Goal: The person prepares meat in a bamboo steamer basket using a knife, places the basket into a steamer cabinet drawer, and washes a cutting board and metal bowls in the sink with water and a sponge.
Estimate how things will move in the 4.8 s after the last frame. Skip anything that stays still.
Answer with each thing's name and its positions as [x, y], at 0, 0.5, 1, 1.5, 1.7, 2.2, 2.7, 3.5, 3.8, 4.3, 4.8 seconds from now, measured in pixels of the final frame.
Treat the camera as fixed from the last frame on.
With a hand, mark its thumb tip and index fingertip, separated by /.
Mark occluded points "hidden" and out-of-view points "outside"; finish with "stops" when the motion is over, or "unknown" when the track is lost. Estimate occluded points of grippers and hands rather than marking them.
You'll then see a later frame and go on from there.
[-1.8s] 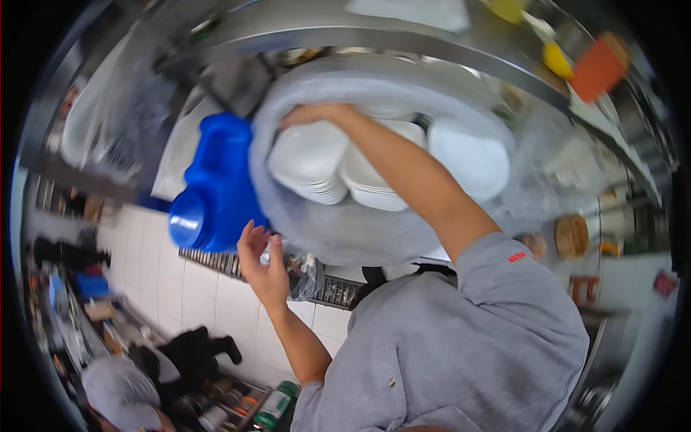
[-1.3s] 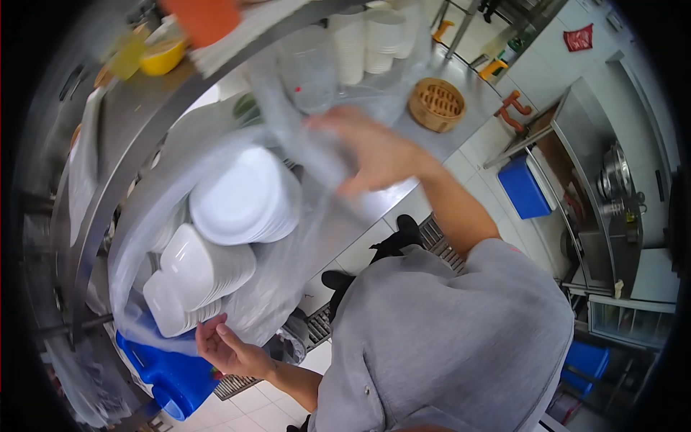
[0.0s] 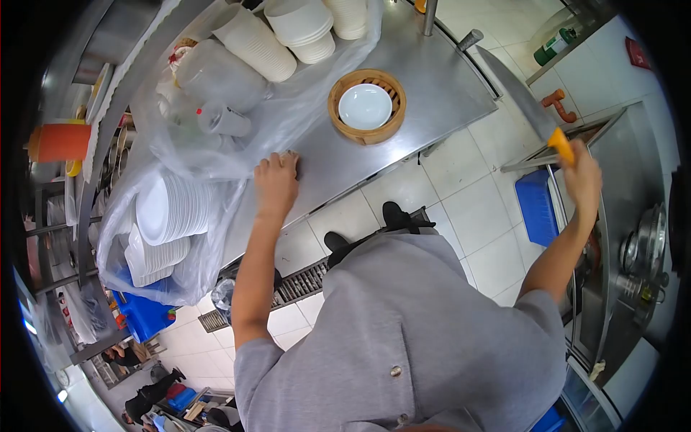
knife with orange handle: [537, 117] [424, 116] [413, 114] [411, 122] [404, 182] [381, 167] [471, 140] [489, 75] [494, 64] stops
small clear plastic food bag: [292, 167] [352, 102] [375, 108] [386, 107] [381, 105] [381, 105] [360, 107] [352, 110] [353, 110] [352, 103] [361, 107]
portion of marinated meat: hidden [354, 104] [372, 114] [388, 109] [385, 108] [382, 107] [359, 115] [355, 115] [357, 113] [352, 102] [363, 107]
left hand: [289, 173]/[288, 164] [336, 102]/[331, 84] [375, 95]/[377, 78] [380, 100]/[389, 87] [373, 97]/[380, 83] [375, 99]/[379, 85] [338, 83]/[336, 68] [331, 125]/[329, 125] [332, 124]/[332, 122] [331, 128]/[332, 116] [337, 128]/[328, 118]
right hand: [563, 154]/[571, 146] [431, 162]/[437, 151] [416, 156]/[427, 143] [400, 157]/[407, 153] [400, 219]/[404, 210] [382, 201]/[383, 193] [471, 164]/[475, 149] [490, 52]/[493, 45] [374, 93]/[360, 77] [383, 96]/[376, 91] [384, 85]/[377, 76]

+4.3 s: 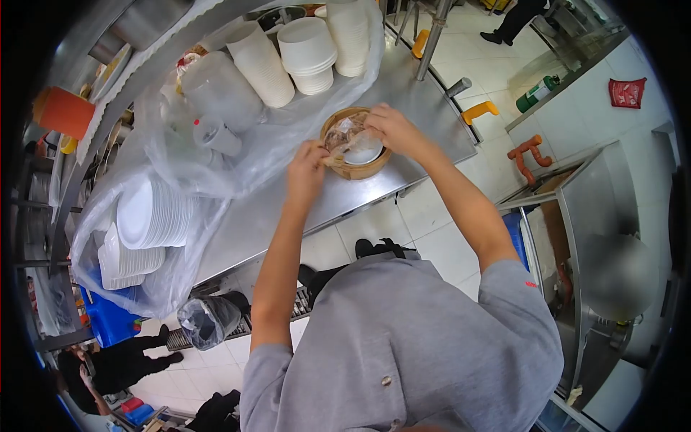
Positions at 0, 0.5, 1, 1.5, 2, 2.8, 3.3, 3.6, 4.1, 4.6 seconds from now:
small clear plastic food bag: [345, 138] [352, 142] [357, 141] [362, 137] [349, 120] [204, 310] hidden hidden hidden hidden
portion of marinated meat: [344, 137] [353, 143] [358, 144] [364, 143] [358, 138] stops
left hand: [324, 159]/[325, 148] [329, 161]/[322, 150] [333, 156]/[333, 145] [327, 149]/[326, 146] [307, 138]/[307, 131] [203, 322]/[197, 316] [233, 343]/[225, 346] [228, 299]/[222, 298] [243, 274]/[238, 277] [262, 285]/[260, 291]
right hand: [375, 135]/[369, 129] [376, 124]/[371, 115] [379, 130]/[374, 122] [392, 117]/[387, 114] [387, 90]/[382, 86] [235, 258]/[225, 253] [91, 187]/[91, 176] unknown

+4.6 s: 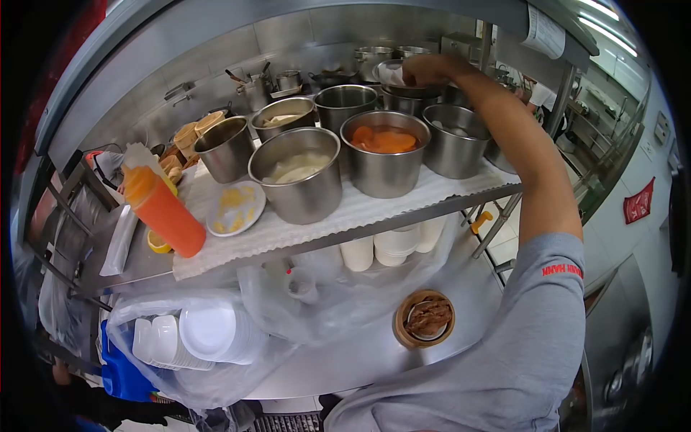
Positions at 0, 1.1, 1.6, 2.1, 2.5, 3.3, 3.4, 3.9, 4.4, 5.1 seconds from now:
small round white dish: [426, 322] [426, 322] [426, 322] [426, 322] [426, 322] [426, 322] [426, 322] [446, 318] [540, 242] [545, 164]
bamboo steamer basket: [424, 321] [424, 321] [424, 321] [424, 321] [424, 321] [424, 318] [421, 318] [440, 315] [533, 248] [542, 169]
portion of marinated meat: [429, 318] [429, 318] [429, 318] [429, 318] [429, 318] [429, 318] [429, 318] [445, 312] [540, 238] [545, 163]
pinch of orange vegetable strips: hidden [407, 75] [405, 60] [426, 217] [426, 307] [436, 306] [436, 306] [495, 263] [540, 220] hidden
pinch of yellow garnish: [231, 205] [231, 205] [234, 205] [308, 277] [384, 323] [432, 313] [434, 312] [453, 308] [546, 225] [548, 158]
left hand: [303, 409]/[297, 412] [216, 194]/[226, 183] [227, 195]/[227, 196] [308, 288]/[302, 281] [397, 326]/[393, 321] [438, 321]/[436, 311] [421, 339]/[414, 332] [424, 402]/[423, 401] [483, 299]/[480, 299] [494, 228]/[492, 231]
right hand: [421, 86]/[415, 86] [418, 72]/[415, 66] [409, 65]/[421, 64] [459, 206]/[453, 202] [442, 312]/[441, 310] [457, 317]/[455, 322] [455, 316]/[453, 321] [471, 302]/[469, 307] [548, 216]/[545, 226] [552, 164]/[549, 166]

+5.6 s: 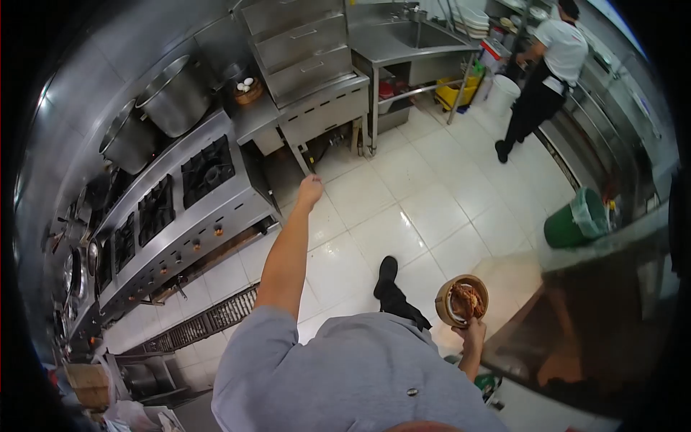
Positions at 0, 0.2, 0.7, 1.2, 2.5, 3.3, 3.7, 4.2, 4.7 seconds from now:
small round white dish: [463, 302] [470, 240] [438, 109] [413, 64] [353, 59] [418, 50] [426, 61] [411, 41] [361, 23]
bamboo steamer basket: [461, 301] [467, 240] [436, 110] [412, 66] [352, 59] [416, 52] [423, 62] [408, 44] [357, 25]
portion of marinated meat: [466, 301] [471, 238] [440, 106] [414, 62] [352, 55] [418, 47] [426, 58] [410, 38] [359, 19]
pinch of yellow garnish: [428, 258] [437, 198] [442, 97] [415, 52] [352, 44] [418, 38] [427, 47] [411, 27] [361, 4]
steel steamer drawer with handle: [314, 70] [314, 70] [314, 70] [318, 84] [354, 113] [325, 87] [308, 76] [314, 66] [314, 66]
steel steamer drawer with handle: [303, 36] [303, 36] [303, 36] [303, 36] [303, 36] [303, 36] [303, 36] [306, 43] [338, 62]
left hand: [320, 186]/[320, 179] [333, 135]/[330, 132] [312, 67]/[313, 70] [316, 74]/[318, 76] [349, 108]/[353, 107] [322, 83]/[324, 84] [307, 74]/[309, 75] [310, 32]/[308, 35] [341, 53]/[343, 54]
right hand: [472, 317]/[466, 315] [479, 252]/[472, 254] [451, 116]/[448, 122] [426, 65]/[425, 72] [366, 50]/[365, 54] [431, 51]/[430, 57] [439, 63]/[437, 68] [425, 41]/[423, 46] [375, 11]/[373, 16]

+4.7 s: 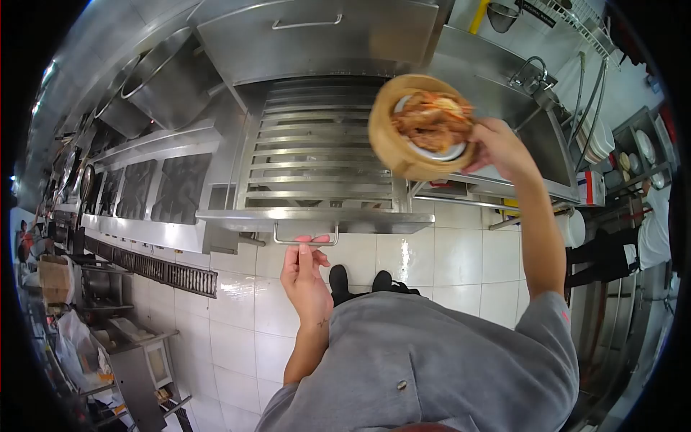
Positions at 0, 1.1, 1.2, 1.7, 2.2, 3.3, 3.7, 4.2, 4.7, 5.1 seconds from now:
small round white dish: [431, 129] [344, 95] [344, 95] [344, 95] [344, 95] hidden hidden hidden hidden hidden
bamboo steamer basket: [422, 127] [342, 95] [342, 95] [342, 95] [342, 95] hidden hidden hidden hidden hidden
portion of marinated meat: [432, 122] [345, 92] [345, 92] [345, 92] [345, 92] hidden hidden hidden hidden hidden
pinch of yellow garnish: [448, 106] [349, 74] [349, 74] [349, 74] hidden hidden hidden hidden hidden hidden
steel steamer drawer with handle: [306, 240] [313, 133] [313, 133] [312, 145] [311, 146] [318, 100] [328, 90] stops
left hand: [304, 246]/[313, 242] [311, 133]/[320, 135] [311, 132]/[320, 135] [308, 145]/[316, 145] [307, 146]/[317, 146] [314, 98]/[322, 97] [295, 194]/[300, 196] [326, 205]/[331, 216] [408, 260]/[404, 264] [526, 165]/[523, 169]
right hand: [471, 134]/[462, 136] [510, 228]/[504, 225] [506, 239]/[502, 234] [422, 115]/[410, 100] [369, 97]/[347, 89] [478, 244]/[478, 242] [456, 277]/[457, 275] [469, 363]/[472, 360] [457, 335]/[459, 330] [490, 323]/[493, 319]

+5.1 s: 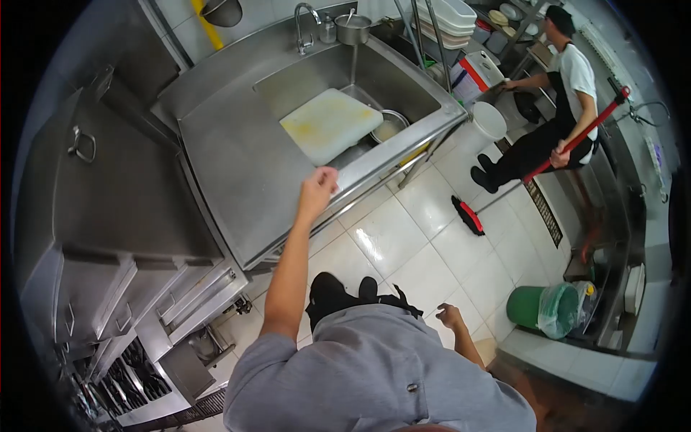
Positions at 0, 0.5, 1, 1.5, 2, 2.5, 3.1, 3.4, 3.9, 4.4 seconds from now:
pale blue sponge: hidden [352, 26] [352, 26] [352, 26] [349, 32] [340, 104] [295, 131] [328, 119] [338, 128] [313, 127]
left hand: [335, 173]/[337, 177] [324, 41]/[315, 36] [321, 54]/[321, 44] [312, 55]/[316, 52] [329, 130]/[323, 140] [313, 160]/[314, 169] [312, 160]/[315, 169] [311, 156]/[312, 165] stops
right hand: [437, 316]/[439, 308] [463, 186]/[462, 181] [383, 61]/[382, 63] [316, 53]/[315, 55] [345, 36]/[345, 32] [344, 105]/[334, 102] [297, 131]/[292, 132] [333, 119]/[325, 116] [338, 131]/[328, 132] [310, 130]/[308, 129]

